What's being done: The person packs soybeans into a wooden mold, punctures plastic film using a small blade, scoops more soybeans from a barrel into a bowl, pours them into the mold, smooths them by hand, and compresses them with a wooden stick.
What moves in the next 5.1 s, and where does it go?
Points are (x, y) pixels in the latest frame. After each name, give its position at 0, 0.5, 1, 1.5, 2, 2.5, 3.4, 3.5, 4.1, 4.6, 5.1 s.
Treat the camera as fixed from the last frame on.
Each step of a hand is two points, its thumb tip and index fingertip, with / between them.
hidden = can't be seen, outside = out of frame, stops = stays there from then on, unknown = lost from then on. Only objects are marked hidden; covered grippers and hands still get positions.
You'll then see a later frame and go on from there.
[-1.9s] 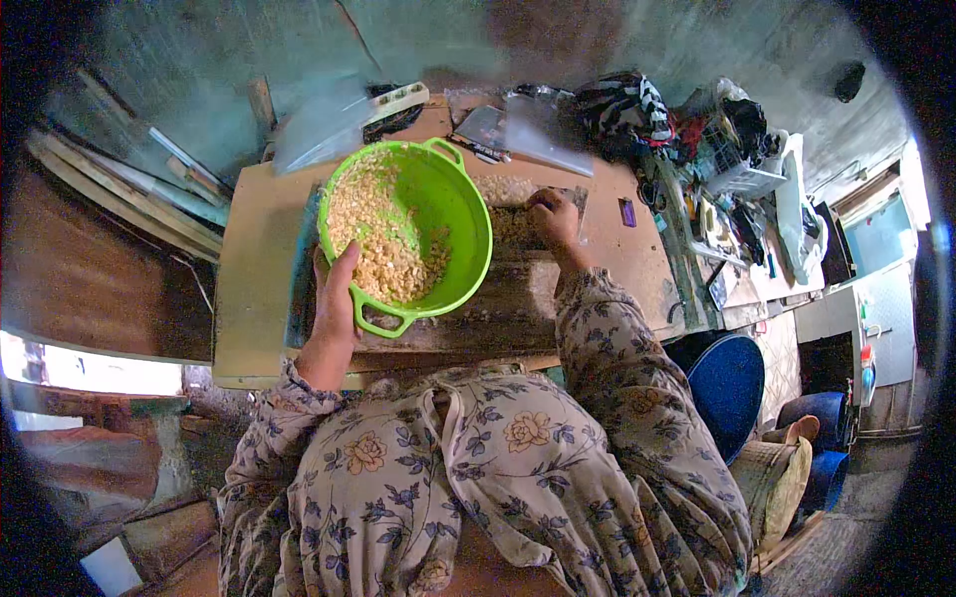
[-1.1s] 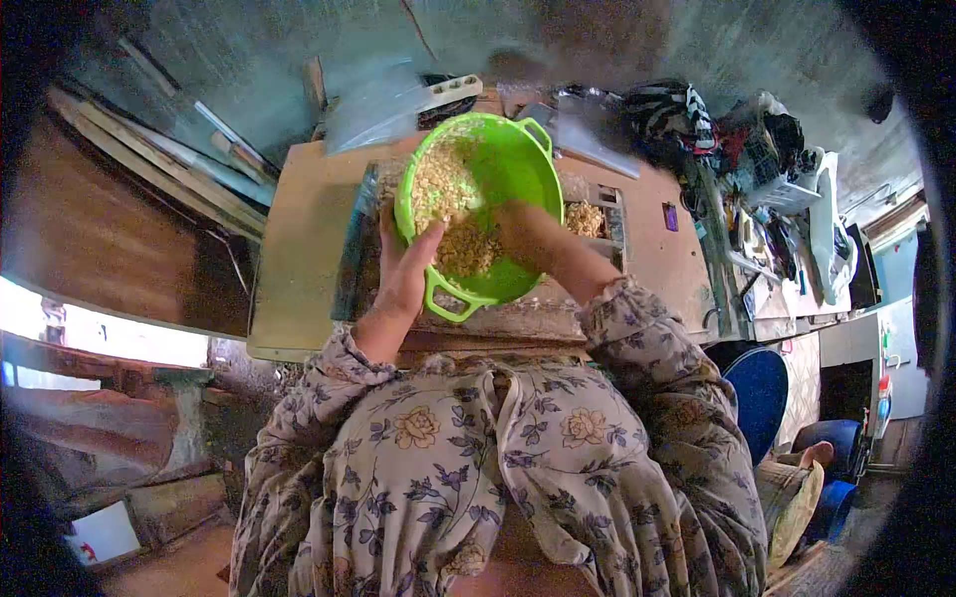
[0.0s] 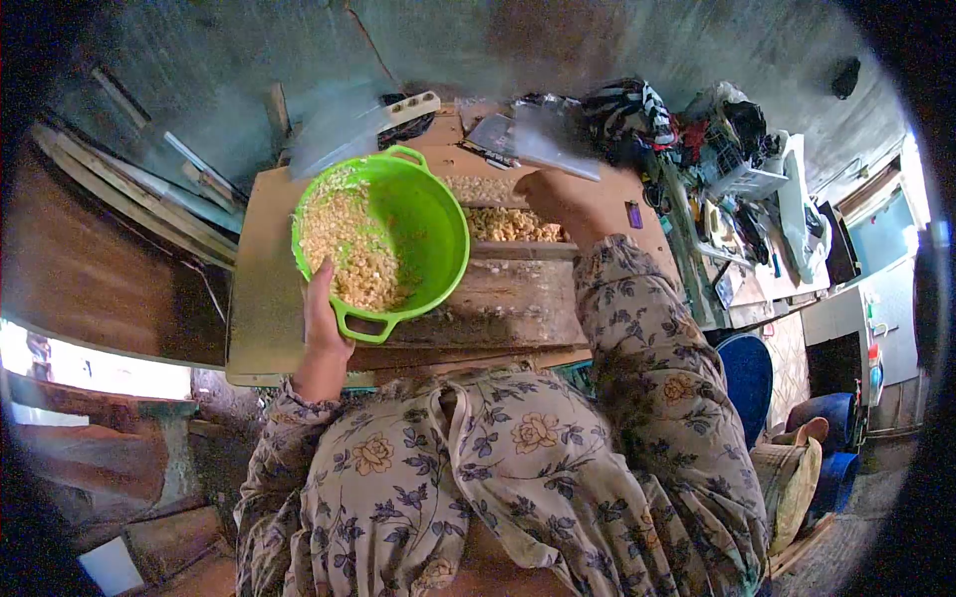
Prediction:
green plastic colander: (381, 240) (394, 238) (404, 232) (400, 233) (417, 239) (309, 176) (276, 201) (276, 201) (280, 209) stops
wooden stick: hidden hidden hidden hidden hidden (612, 256) (563, 256) (560, 257) (533, 260) (565, 264) (567, 263)
left hand: (328, 263)/(342, 246) (326, 261)/(347, 246) (334, 256)/(356, 243) (331, 255)/(349, 240) (352, 259)/(359, 244) (247, 213)/(274, 194) (232, 236)/(255, 226) (235, 237)/(258, 228) (254, 256)/(270, 250) (259, 277)/(262, 271) (400, 214)/(400, 209)
right hand: (529, 196)/(526, 198) (537, 214)/(534, 212) (547, 224)/(545, 224) (561, 237)/(557, 230) (531, 182)/(521, 173) (598, 237)/(607, 236) (567, 276)/(563, 281) (562, 281)/(556, 283) (543, 289)/(543, 295) (569, 291)/(566, 294) (568, 286)/(564, 293)

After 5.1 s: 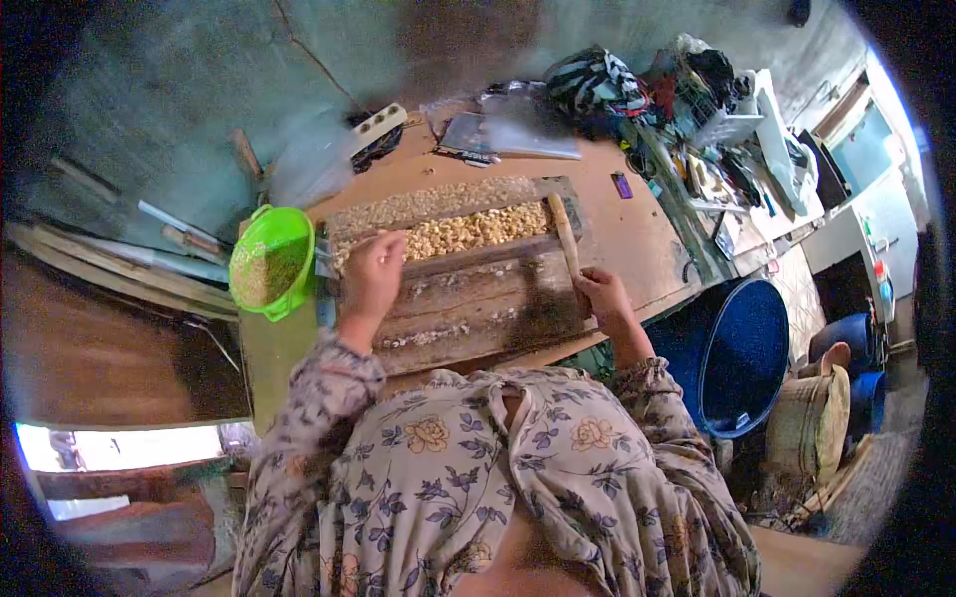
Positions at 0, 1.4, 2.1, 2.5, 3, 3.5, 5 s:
wooden stick: (569, 252) (404, 273) (423, 284) (507, 250) (619, 241) stops
left hand: (395, 241)/(394, 235) (340, 266)/(317, 242) (344, 264)/(323, 243) (366, 268)/(337, 242) (388, 265)/(356, 241) (401, 269)/(370, 236) unknown
right hand: (574, 274)/(571, 282) (405, 302)/(410, 303) (420, 320)/(426, 319) (510, 283)/(509, 295) (621, 246)/(627, 236) (554, 209)/(555, 192) (568, 213)/(579, 197)

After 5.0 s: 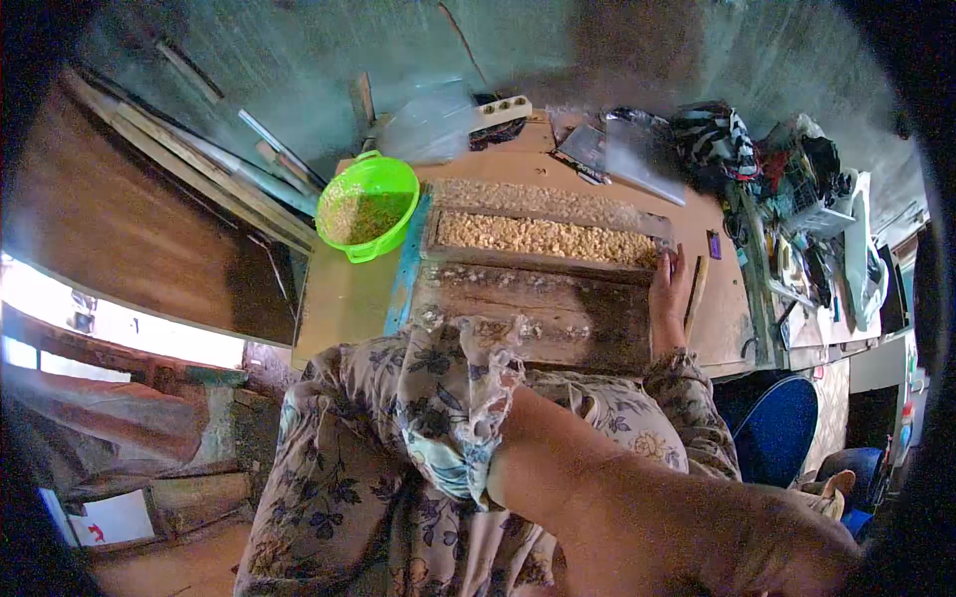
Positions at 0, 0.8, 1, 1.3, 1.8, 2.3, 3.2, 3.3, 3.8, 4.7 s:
right hand: (664, 255)/(677, 243) (660, 257)/(665, 249) (658, 258)/(666, 247) (647, 260)/(657, 243) (648, 265)/(665, 243) (621, 271)/(644, 239) (649, 284)/(651, 256) (650, 271)/(651, 255) (651, 247)/(653, 240) (654, 243)/(656, 237)

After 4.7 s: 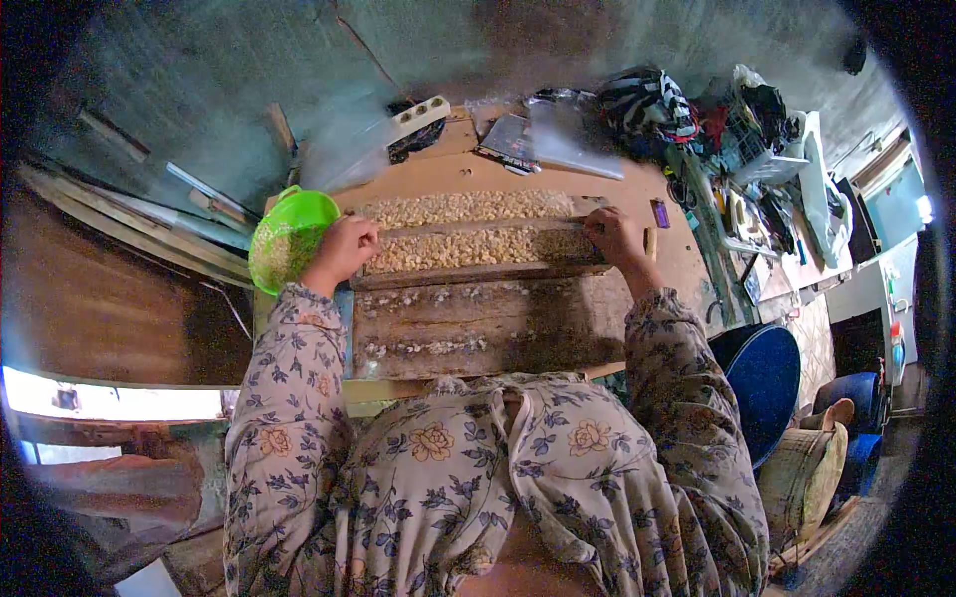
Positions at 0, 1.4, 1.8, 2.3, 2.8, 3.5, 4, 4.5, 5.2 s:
small dark blade: (711, 309) (711, 309) (711, 309) (711, 309) (713, 307) (635, 243) (501, 250) (464, 253) (413, 251)
left hand: (375, 248)/(370, 242) (431, 255)/(445, 245) (436, 258)/(447, 247) (476, 258)/(481, 229) (475, 257)/(482, 230) (475, 265)/(479, 233) (432, 286)/(441, 242) (401, 292)/(393, 246) (384, 302)/(364, 259)
right hand: (592, 229)/(592, 223) (581, 245)/(577, 235) (582, 248)/(580, 244) (615, 274)/(613, 263) (705, 309)/(714, 312) (642, 261)/(639, 261) (515, 258)/(516, 250) (481, 260)/(484, 252) (431, 257)/(435, 247)

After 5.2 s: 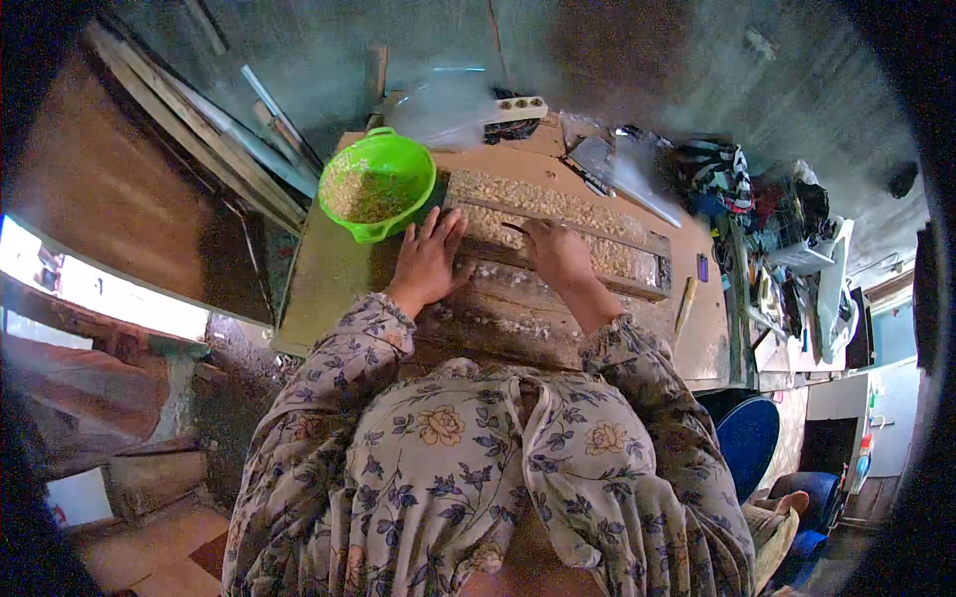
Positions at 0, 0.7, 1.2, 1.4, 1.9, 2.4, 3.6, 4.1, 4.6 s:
small dark blade: (514, 227) (475, 216) (509, 200) (646, 216) (685, 284) (678, 278) (734, 362) (739, 359) (740, 352)
left hand: (468, 266)/(464, 218) (463, 265)/(457, 218) (458, 259)/(454, 217) (524, 255)/(531, 210) (618, 285)/(634, 252) (579, 272)/(595, 228) (608, 302)/(631, 262) (498, 227)/(484, 186) (454, 213)/(436, 206)
right hand: (528, 238)/(530, 230) (501, 223)/(502, 220) (526, 219)/(526, 208) (643, 237)/(643, 232) (675, 297)/(674, 289) (666, 292)/(665, 284) (717, 365)/(722, 368) (720, 361)/(722, 364) (659, 269)/(662, 272)

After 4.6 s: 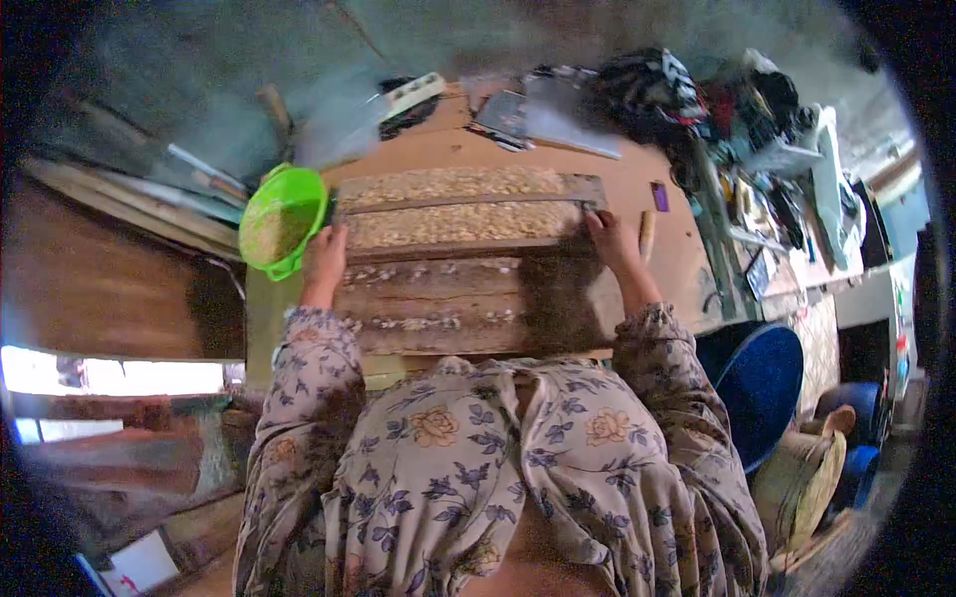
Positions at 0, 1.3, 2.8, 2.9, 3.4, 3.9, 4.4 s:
rectangular wooden mold frame: (466, 227) (465, 278) (459, 272) stops
left hand: (343, 228)/(335, 224) (347, 243)/(342, 245) (344, 200)/(336, 200) (340, 197)/(331, 196) (338, 200)/(334, 208) (335, 202)/(332, 206) (331, 204)/(329, 208)
right hand: (585, 216)/(596, 217) (525, 304)/(527, 285) (570, 198)/(574, 196) (564, 194)/(569, 192) (558, 194)/(570, 193) (570, 173)/(566, 177) (567, 196)/(575, 196)

